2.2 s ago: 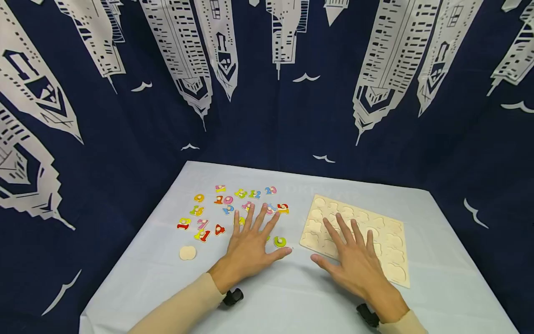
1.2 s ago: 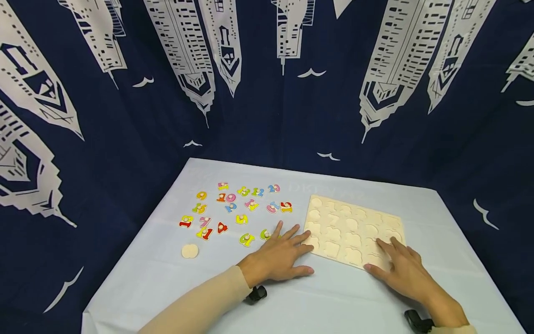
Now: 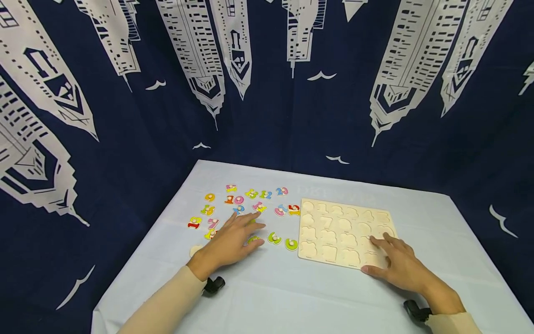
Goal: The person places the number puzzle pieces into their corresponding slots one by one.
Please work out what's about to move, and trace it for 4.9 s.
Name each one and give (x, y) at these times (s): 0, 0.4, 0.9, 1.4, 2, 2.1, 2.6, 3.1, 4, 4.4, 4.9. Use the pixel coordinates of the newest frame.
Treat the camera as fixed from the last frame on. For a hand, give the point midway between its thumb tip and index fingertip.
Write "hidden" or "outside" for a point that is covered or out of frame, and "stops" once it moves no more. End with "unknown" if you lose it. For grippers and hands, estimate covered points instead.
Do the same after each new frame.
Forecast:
pink number 0 piece: (239, 199) (239, 199) (241, 200) (277, 196) (310, 207) stops
orange-red number 1 piece: (229, 199) (229, 199) (229, 199) (229, 199) (229, 199) (229, 199) (229, 199) (230, 200) (231, 201) (248, 192) (296, 200)
left hand: (269, 234) (245, 201) (248, 201) (283, 197) (315, 206) (316, 206) (317, 207) (272, 195) (237, 200) (254, 192) (303, 199)
right hand: (373, 252) (374, 253) (376, 255) (376, 254) (377, 255) (377, 256) (378, 256) (377, 255) (391, 254) stops

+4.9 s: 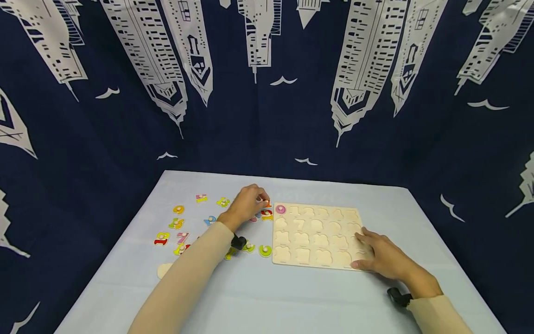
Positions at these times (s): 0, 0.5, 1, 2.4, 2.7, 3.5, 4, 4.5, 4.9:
orange-red number 1 piece: (266, 204) (292, 211) stops
blue number 2 piece: (209, 221) (209, 221) (209, 221) hidden (211, 218) (214, 217) (231, 211) (253, 213) (279, 213)
left hand: (274, 202) (298, 209) (300, 211) (222, 216) (218, 220) (221, 214) (237, 211) (260, 210) (284, 211)

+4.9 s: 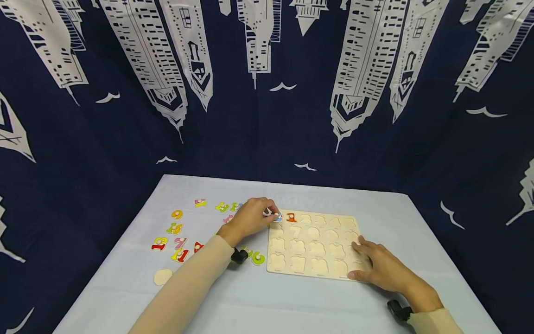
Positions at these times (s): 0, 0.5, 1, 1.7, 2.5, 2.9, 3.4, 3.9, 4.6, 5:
blue number 2 piece: (278, 218) (305, 220) stops
left hand: (283, 216) (310, 217) (312, 217) (312, 216) (307, 217) (282, 213) (249, 235) (252, 252) stops

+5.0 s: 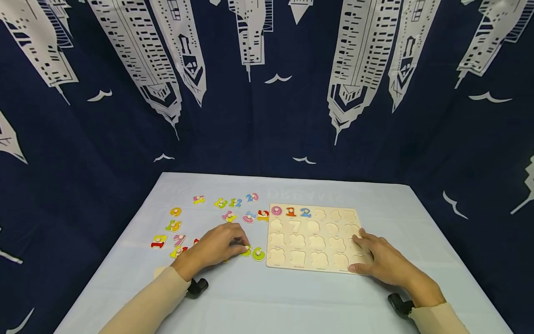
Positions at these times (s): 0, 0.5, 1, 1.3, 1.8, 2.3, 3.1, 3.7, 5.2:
green number 3 piece: (246, 251) (257, 230) (309, 222) (313, 218) (320, 214) stops
red number 4 piece: (194, 243) (194, 243) (194, 243) (194, 243) (194, 243) (194, 243) (194, 243) hidden (217, 238)
left hand: (253, 248) (266, 228) (314, 218) (320, 214) (326, 211) (327, 211) (323, 213) (270, 209) (224, 240)

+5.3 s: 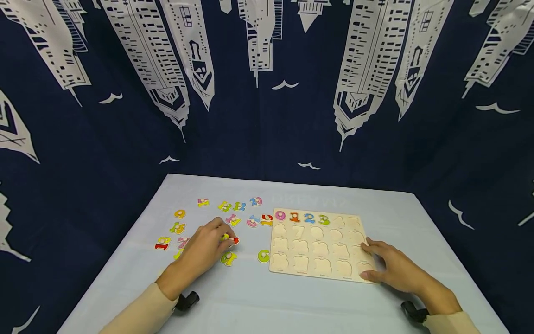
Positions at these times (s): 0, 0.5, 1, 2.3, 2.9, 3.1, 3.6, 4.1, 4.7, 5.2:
red number 4 piece: (234, 240) (284, 231) (316, 222) (340, 221) stops
left hand: (239, 242) (290, 232) (323, 220) (344, 217) (299, 215) (282, 220) (249, 232) (236, 237) (228, 237) (228, 236)

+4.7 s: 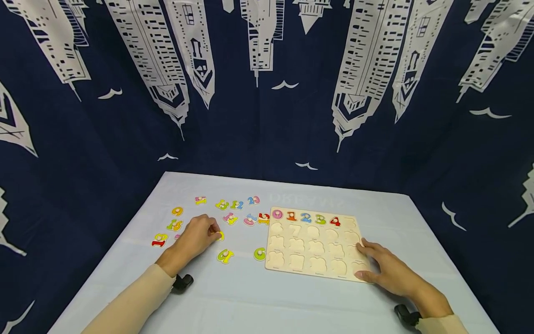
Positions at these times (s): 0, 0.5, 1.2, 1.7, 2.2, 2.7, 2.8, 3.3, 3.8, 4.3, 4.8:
yellow number 5 piece: (219, 236) (220, 236) (245, 223) (278, 216) (321, 221) (344, 225) (345, 225) (349, 225) stops
left hand: (225, 235) (226, 234) (251, 221) (284, 214) (329, 218) (352, 223) (353, 223) (355, 222) (359, 222) (350, 218) (298, 202)

